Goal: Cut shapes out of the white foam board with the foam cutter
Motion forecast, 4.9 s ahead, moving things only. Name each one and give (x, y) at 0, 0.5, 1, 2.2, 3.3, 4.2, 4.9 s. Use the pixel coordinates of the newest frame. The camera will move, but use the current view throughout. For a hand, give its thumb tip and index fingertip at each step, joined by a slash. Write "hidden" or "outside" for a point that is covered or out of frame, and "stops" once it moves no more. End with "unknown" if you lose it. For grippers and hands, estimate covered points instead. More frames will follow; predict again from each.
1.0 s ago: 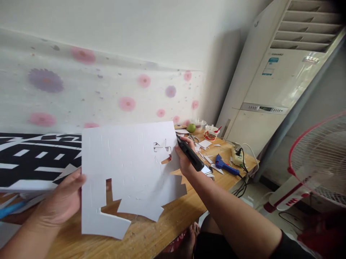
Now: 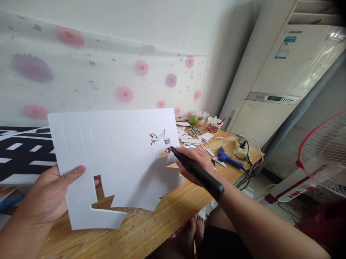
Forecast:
white foam board: (119, 164) (117, 162) (117, 162) (118, 162) hidden (119, 156) (111, 152)
black foam cutter: (197, 171) (199, 173) (203, 170) (213, 164) (202, 172) (204, 167) (204, 166)
right hand: (179, 162)/(175, 152) (182, 163)/(175, 155) (182, 160)/(180, 154) (186, 158)/(186, 150) (176, 163)/(180, 156) (173, 157)/(179, 158) (174, 153)/(179, 157)

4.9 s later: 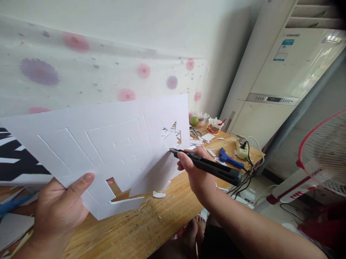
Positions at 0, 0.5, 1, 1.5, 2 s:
white foam board: (116, 153) (116, 153) (115, 152) (120, 152) (133, 159)
black foam cutter: (207, 165) (207, 161) (204, 172) (210, 179) (209, 159)
left hand: (99, 170)/(91, 153) (101, 172)/(88, 153) (98, 170)/(85, 152) (98, 169)/(90, 152) (106, 169)/(104, 154)
right hand: (177, 153)/(182, 157) (179, 149)/(184, 156) (177, 159)/(182, 160) (179, 161)/(184, 162) (182, 152)/(185, 152)

